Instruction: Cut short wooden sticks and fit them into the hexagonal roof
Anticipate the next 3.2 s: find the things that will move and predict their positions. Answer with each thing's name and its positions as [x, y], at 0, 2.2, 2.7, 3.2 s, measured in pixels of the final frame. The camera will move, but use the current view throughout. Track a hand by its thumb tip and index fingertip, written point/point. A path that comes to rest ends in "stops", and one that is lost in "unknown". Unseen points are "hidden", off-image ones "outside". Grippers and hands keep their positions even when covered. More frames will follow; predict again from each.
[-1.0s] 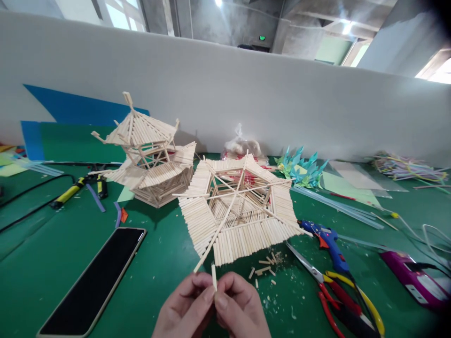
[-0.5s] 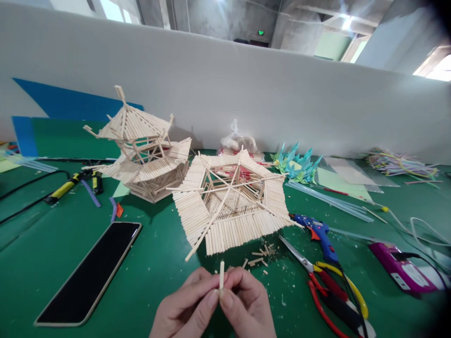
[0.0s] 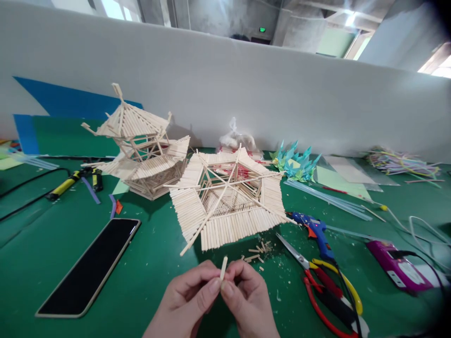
short wooden stick: [223, 269] hidden hidden [231, 279]
right hand: [224, 286]/[228, 285] [337, 294]/[327, 281] [336, 308]/[322, 278] unknown

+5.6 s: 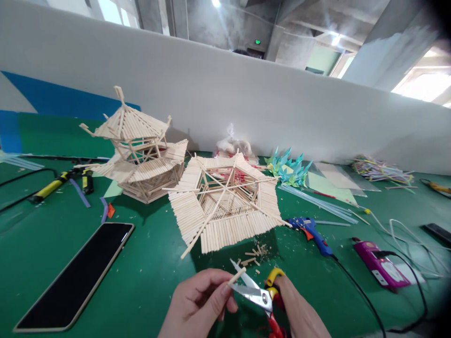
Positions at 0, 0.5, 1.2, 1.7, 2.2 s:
short wooden stick: [236, 277] [237, 280] [239, 285] stops

